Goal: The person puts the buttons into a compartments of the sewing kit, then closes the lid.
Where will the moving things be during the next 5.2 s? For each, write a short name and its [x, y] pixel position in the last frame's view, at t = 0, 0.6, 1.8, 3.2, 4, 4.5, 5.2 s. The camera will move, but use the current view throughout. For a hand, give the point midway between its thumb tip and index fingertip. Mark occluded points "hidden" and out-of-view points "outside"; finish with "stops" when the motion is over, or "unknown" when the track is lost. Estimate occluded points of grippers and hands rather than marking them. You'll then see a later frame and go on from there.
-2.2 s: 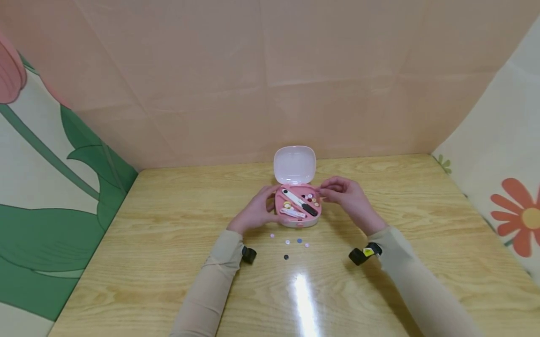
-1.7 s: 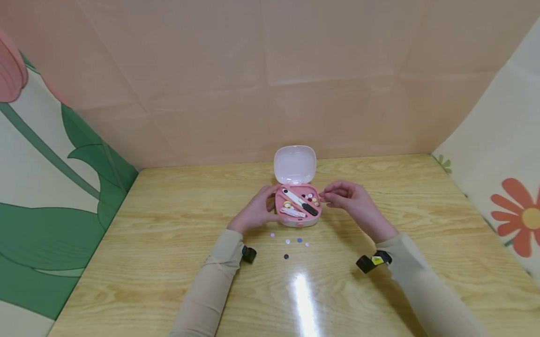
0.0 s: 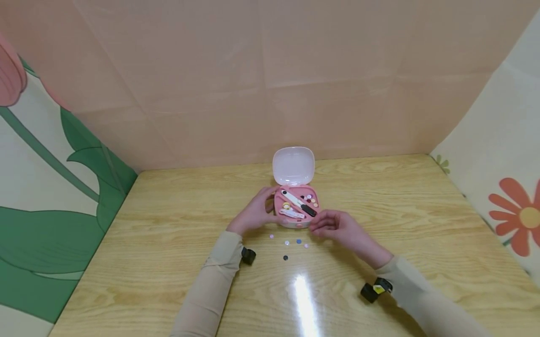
pale pink button: [306, 245] [306, 245] [306, 245] [308, 247] [308, 246] [313, 242] [318, 224]
right hand: [324, 229] [321, 236] [316, 242] [316, 244] [318, 243] [321, 239] [329, 220]

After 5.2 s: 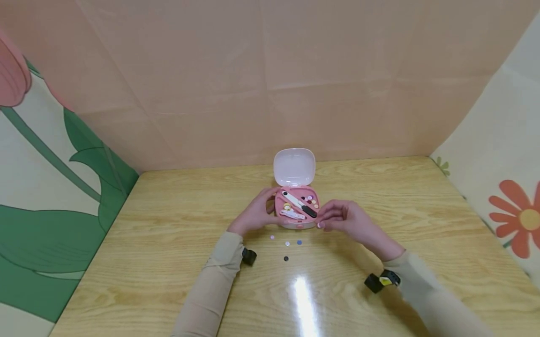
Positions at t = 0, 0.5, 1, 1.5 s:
pale pink button: [319, 225] [318, 209] [317, 199] [310, 194]
right hand: [329, 221] [331, 205] [330, 194] [322, 187]

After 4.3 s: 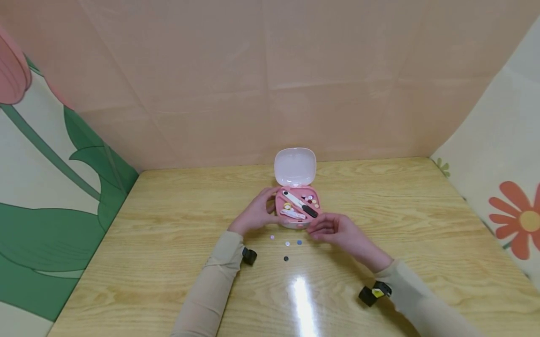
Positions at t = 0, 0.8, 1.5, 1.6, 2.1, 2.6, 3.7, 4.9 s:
blue button: [300, 242] [300, 242] [299, 245] [300, 246] [301, 248] [302, 249] [309, 246] [320, 209]
right hand: [322, 233] [313, 242] [310, 244] [310, 245] [310, 245] [310, 245] [319, 243] [332, 205]

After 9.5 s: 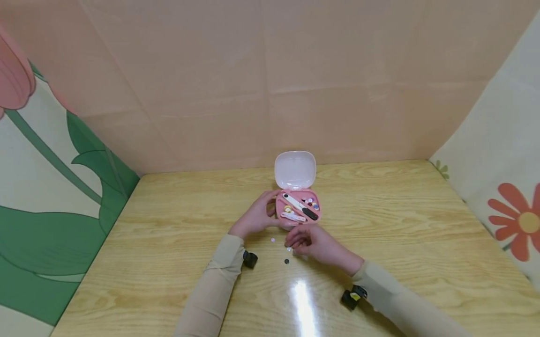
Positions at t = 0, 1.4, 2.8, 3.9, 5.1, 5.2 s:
white button: [289, 249] [289, 255] [293, 254] [301, 250] [319, 214] [320, 211]
right hand: [300, 248] [298, 251] [301, 252] [310, 245] [331, 209] [332, 207]

